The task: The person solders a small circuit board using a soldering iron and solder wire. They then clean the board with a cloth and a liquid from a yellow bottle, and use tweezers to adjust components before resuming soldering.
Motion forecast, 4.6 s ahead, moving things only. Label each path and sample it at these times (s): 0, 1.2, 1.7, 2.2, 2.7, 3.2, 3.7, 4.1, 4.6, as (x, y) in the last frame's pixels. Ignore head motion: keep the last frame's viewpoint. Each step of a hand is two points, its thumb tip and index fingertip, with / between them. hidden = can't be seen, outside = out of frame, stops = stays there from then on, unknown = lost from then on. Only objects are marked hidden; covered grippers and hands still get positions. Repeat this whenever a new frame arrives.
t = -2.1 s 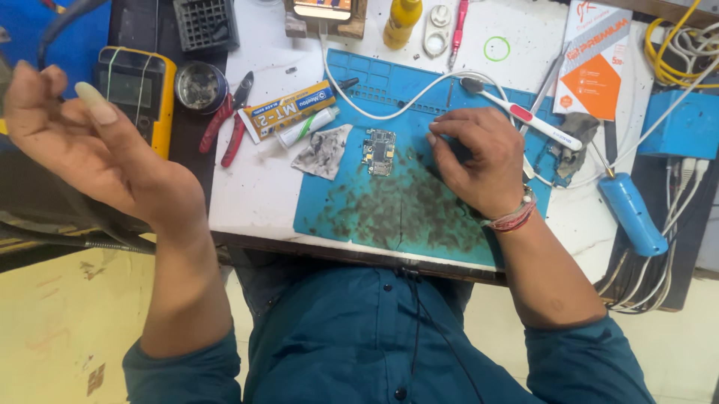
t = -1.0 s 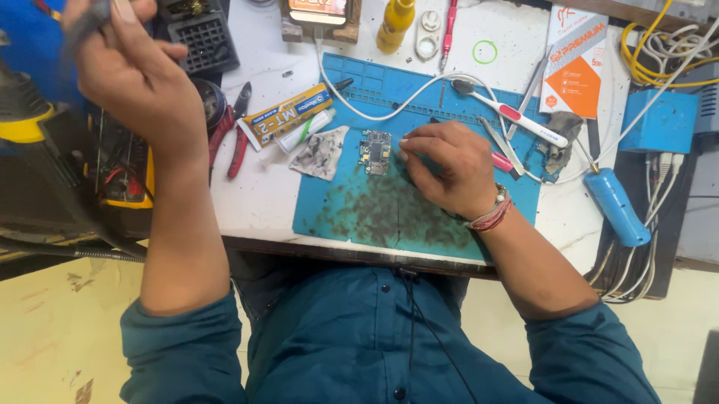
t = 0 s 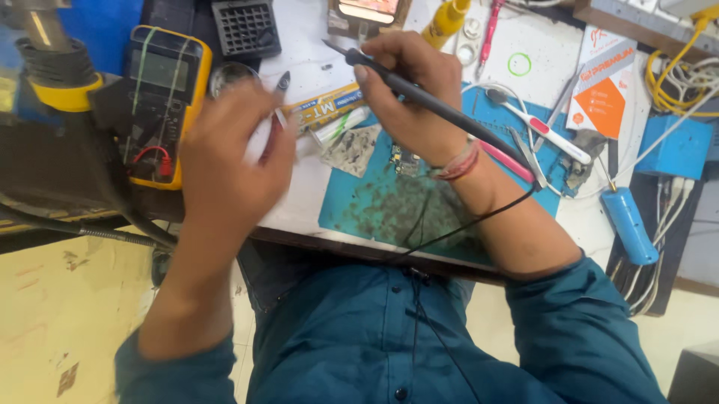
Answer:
dark grey soldering iron: (410, 92) (271, 13) (365, 73) (449, 128) (526, 178) (502, 206) (498, 211) stops
left hand: (290, 137)/(280, 126) (292, 71)/(276, 27) (289, 73)/(281, 44) (289, 69)/(286, 54) (379, 160)/(376, 129) (416, 204)/(413, 176) (411, 200)/(411, 176) stops
right hand: (364, 68)/(372, 55) (262, 12)/outside unknown

